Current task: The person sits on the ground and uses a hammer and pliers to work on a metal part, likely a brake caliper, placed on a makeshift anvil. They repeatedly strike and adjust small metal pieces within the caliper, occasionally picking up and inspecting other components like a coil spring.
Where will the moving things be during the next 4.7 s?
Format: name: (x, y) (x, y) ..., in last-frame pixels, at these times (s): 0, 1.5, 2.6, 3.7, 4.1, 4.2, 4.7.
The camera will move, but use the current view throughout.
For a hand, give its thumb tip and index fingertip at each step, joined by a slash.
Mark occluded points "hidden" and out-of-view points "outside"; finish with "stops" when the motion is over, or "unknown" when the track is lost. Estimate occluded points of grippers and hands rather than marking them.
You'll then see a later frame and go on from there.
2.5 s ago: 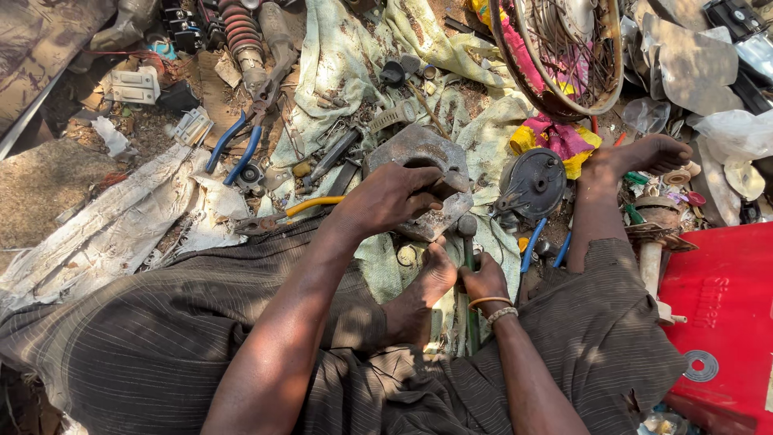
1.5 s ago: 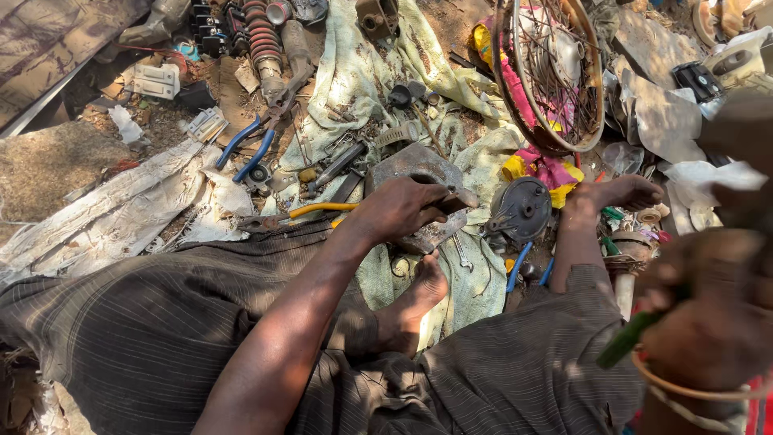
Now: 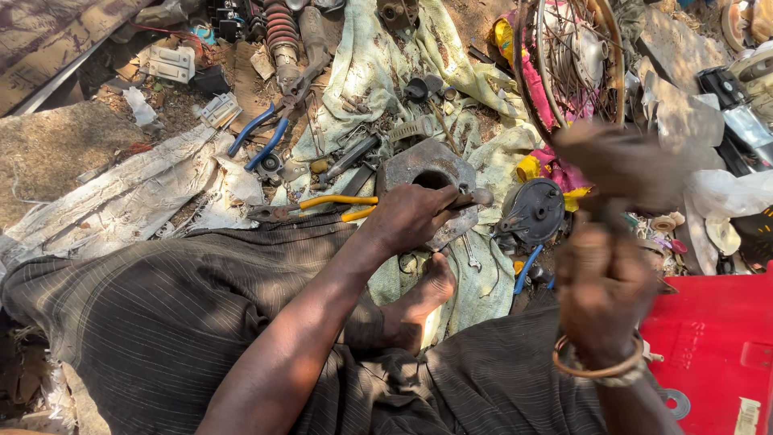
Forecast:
green-handled hammer: (610, 205) (458, 262) (454, 257) (632, 232) (542, 232) (563, 244) (547, 219)
flat steel chisel: (466, 199) (405, 210) (450, 195) (455, 199) (467, 203) (460, 211) (460, 197)
left hand: (456, 215)/(453, 197) (423, 227)/(417, 205) (467, 210)/(465, 195) (462, 217)/(460, 201) (466, 220)/(467, 197) (460, 220)/(461, 196) (454, 214)/(455, 190)
right hand: (590, 232)/(581, 220) (468, 260)/(444, 255) (465, 259)/(440, 256) (632, 298)/(625, 280) (588, 277)/(584, 267) (583, 274)/(579, 247) (565, 252)/(566, 231)

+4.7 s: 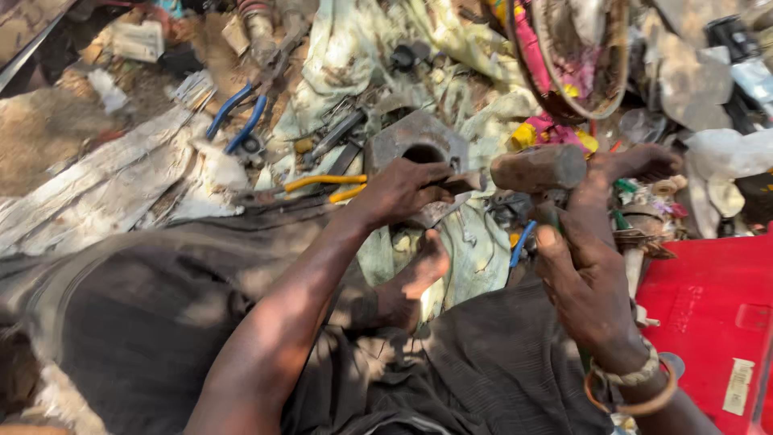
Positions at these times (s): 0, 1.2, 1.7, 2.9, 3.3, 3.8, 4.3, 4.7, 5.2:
green-handled hammer: (543, 208) (686, 212) (577, 224) (439, 317) stops
flat steel chisel: (459, 184) (458, 191) (460, 204) (336, 158) (291, 177) stops
small metal piece with silver end: hidden hidden hidden hidden hidden hidden hidden (399, 212) (431, 231)
round black brake plate: (546, 194) (546, 194) (546, 194) (551, 221) (555, 217) (528, 214) stops
left hand: (450, 204)/(451, 178) (452, 205)/(454, 185) (453, 213)/(452, 191) (355, 190)/(338, 193) (352, 246)/(350, 244) (342, 233)/(342, 230) (353, 221)/(354, 219) (394, 195)/(389, 188) (425, 216)/(423, 218)
right hand: (562, 241)/(564, 219) (644, 263)/(623, 287) (579, 245)/(569, 272) (509, 256)/(512, 254) (512, 220)/(513, 221) (489, 227)/(494, 219) (359, 156)/(365, 96) (408, 233)/(421, 196) (451, 260)/(453, 236)

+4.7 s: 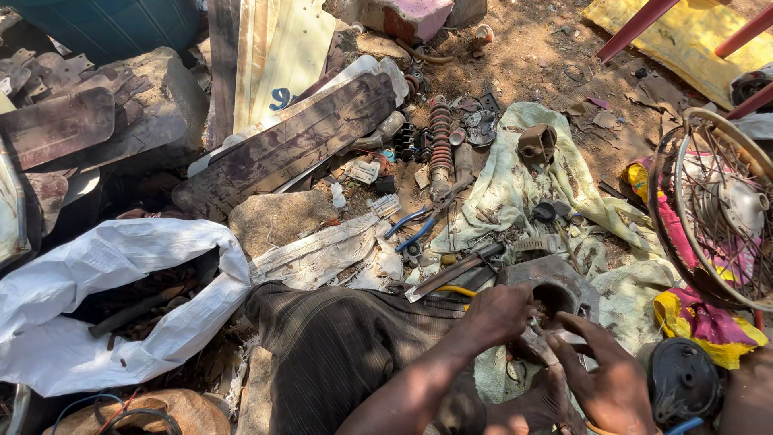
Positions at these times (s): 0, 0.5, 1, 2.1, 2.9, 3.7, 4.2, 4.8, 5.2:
green-handled hammer: outside outside outside outside outside (660, 346) (660, 345) (667, 345) (632, 365)
small metal piece with silver end: (537, 329) (541, 360) (544, 365) (506, 327) (555, 330) (569, 335) (570, 332) stops
left hand: (536, 312)/(530, 305) (565, 338)/(562, 340) (575, 363)/(574, 353) (533, 328)/(533, 320) (583, 325)/(577, 305) (578, 315)/(569, 293) (576, 308)/(566, 292) (576, 296)/(564, 285) (562, 290)/(557, 292)
right hand: (549, 346)/(564, 317) (589, 390)/(592, 368) (604, 386)/(602, 374) outside outside (634, 358)/(662, 342) (638, 357)/(664, 343) (637, 356)/(665, 336) (620, 373)/(641, 362)

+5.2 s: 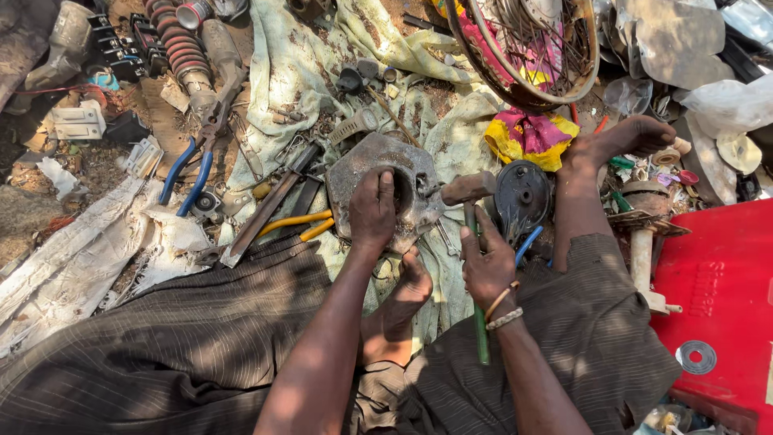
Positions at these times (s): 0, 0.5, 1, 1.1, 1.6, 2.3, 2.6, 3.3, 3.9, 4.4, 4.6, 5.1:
green-handled hammer: (471, 224) (452, 276) (443, 261) (442, 263) (444, 266) (450, 265) (449, 268) (410, 240) (395, 239) (420, 228) (461, 224) (450, 224)
small metal piece with silver end: (431, 191) (431, 191) (431, 191) (431, 191) (406, 197) (368, 206) (321, 231) (361, 221) (360, 218) (362, 220) (368, 215) (368, 215)
left hand: (390, 176)/(390, 176) (426, 238)/(426, 227) (60, 90)/outside outside (382, 191)/(382, 180) (396, 214)/(392, 205) (351, 238)/(343, 227) (358, 231)/(351, 219) stops
right hand: (464, 234)/(480, 211) (444, 284)/(456, 261) (438, 275)/(449, 251) (436, 273)/(447, 250) (438, 277)/(450, 251) (441, 276)/(446, 251) (440, 271)/(441, 258) (408, 259)/(411, 235) (401, 262)/(405, 239) (422, 254)/(425, 228) (443, 257)/(452, 233) (430, 252)/(437, 230)

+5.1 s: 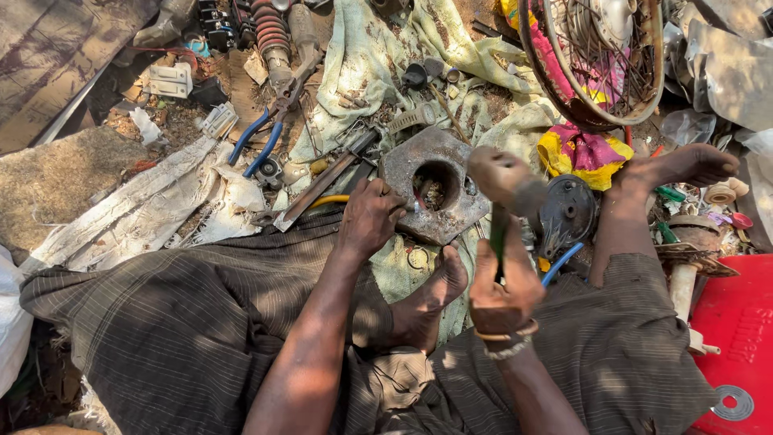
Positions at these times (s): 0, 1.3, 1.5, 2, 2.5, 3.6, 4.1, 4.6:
green-handled hammer: (500, 215) (507, 196) (454, 217) (447, 221) (462, 216) (539, 202) (596, 212) (518, 214)
right hand: (476, 239)/(486, 220) (495, 248)/(509, 222) (455, 251)/(465, 220) (460, 241)/(464, 222) (464, 243)/(474, 218) (518, 247)/(541, 219) (539, 249)/(562, 220) (506, 253)/(516, 223)

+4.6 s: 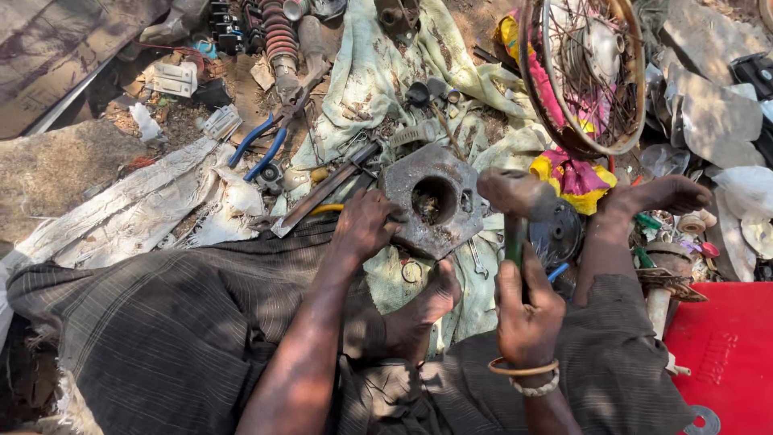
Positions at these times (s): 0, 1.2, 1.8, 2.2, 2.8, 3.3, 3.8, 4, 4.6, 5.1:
green-handled hammer: (515, 230) (461, 282) (465, 270) (458, 265) (457, 280) stops
small metal piece with silver end: (405, 221) hidden hidden hidden (452, 265) (440, 294) (459, 281) (467, 274) (504, 284) (496, 269)
blue-handled pliers: (272, 128) (272, 128) (272, 128) (272, 128) (272, 128) (272, 128) (284, 125) (285, 134) (444, 302) (443, 311)
left hand: (399, 227)/(397, 210) (433, 215)/(430, 214) outside (391, 205)/(395, 211) (405, 221)/(450, 236) (393, 190)/(386, 188) (265, 156)/(262, 156) (276, 154)/(272, 163) (423, 326)/(433, 298) (410, 354)/(431, 323)
right hand: (503, 266)/(512, 238) (468, 298)/(467, 290) (469, 289)/(463, 286) (453, 283)/(448, 275) (443, 296)/(445, 272) (436, 307)/(429, 292) (473, 281)/(455, 270) (492, 281)/(480, 273) (514, 297)/(511, 279) (511, 276)/(503, 261)

